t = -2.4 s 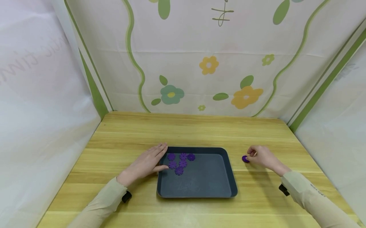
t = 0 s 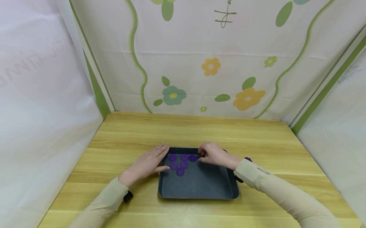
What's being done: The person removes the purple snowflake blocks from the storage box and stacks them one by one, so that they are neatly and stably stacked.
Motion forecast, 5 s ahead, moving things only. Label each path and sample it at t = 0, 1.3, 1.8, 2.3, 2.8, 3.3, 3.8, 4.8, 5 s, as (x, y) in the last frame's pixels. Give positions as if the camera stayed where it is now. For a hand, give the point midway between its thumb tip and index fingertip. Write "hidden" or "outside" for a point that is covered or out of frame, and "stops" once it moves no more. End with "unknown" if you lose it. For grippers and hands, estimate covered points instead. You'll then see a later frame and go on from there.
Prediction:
purple snowflake block: (193, 158) (193, 158) (191, 159) (191, 160) (191, 161) (191, 161) (192, 161) (205, 156) (209, 155)
right hand: (199, 158) (193, 161) (193, 162) (193, 163) (191, 163) (192, 163) (191, 164) (207, 158) (210, 158)

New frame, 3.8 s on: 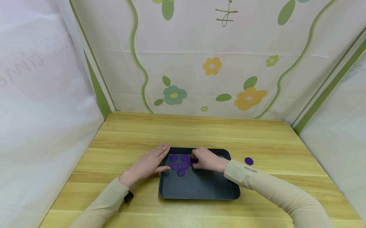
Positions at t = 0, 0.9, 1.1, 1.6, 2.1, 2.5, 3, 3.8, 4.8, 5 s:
purple snowflake block: (193, 161) (206, 156) (210, 156) (221, 153) (231, 153) (242, 155) (248, 157) stops
right hand: (192, 164) (207, 158) (211, 158) (222, 155) (234, 156) (244, 158) (251, 161) stops

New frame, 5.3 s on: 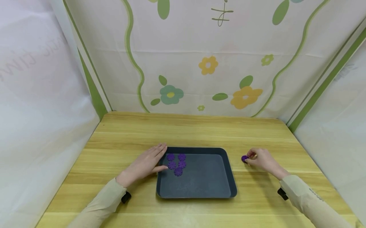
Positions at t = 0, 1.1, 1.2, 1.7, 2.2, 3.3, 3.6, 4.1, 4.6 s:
right hand: (248, 160) (231, 153) (228, 153) (217, 154) (204, 159) (185, 166) (183, 166) stops

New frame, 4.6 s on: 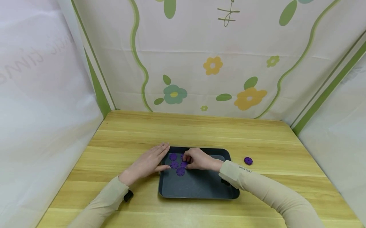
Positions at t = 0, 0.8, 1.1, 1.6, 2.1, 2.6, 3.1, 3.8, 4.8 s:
purple snowflake block: (185, 165) (186, 165) (188, 165) (193, 164) (203, 157) (215, 153) (225, 151) (238, 152) (247, 157)
right hand: (184, 167) (186, 167) (188, 166) (194, 165) (204, 159) (217, 155) (227, 153) (240, 155) (250, 161)

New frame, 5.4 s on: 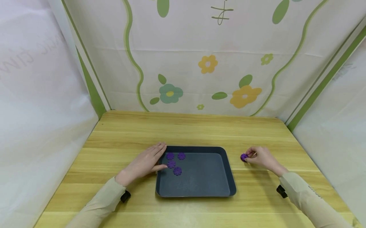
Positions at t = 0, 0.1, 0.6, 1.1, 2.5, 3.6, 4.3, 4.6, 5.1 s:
right hand: (247, 159) (247, 159) (247, 159) (248, 155) (213, 153) (193, 156) (186, 159) (185, 160) (182, 160)

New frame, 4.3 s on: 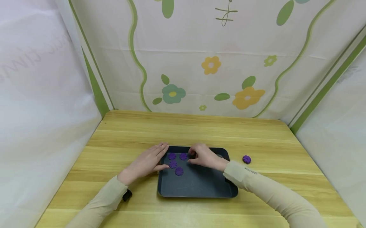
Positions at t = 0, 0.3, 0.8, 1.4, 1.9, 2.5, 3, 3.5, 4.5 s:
purple snowflake block: (184, 156) (184, 156) (184, 156) (183, 158) (183, 158) (183, 159) (183, 160) (184, 161) (198, 157)
right hand: (188, 159) (187, 160) (184, 160) (182, 161) (182, 161) (182, 162) (183, 162) (184, 163) (200, 159)

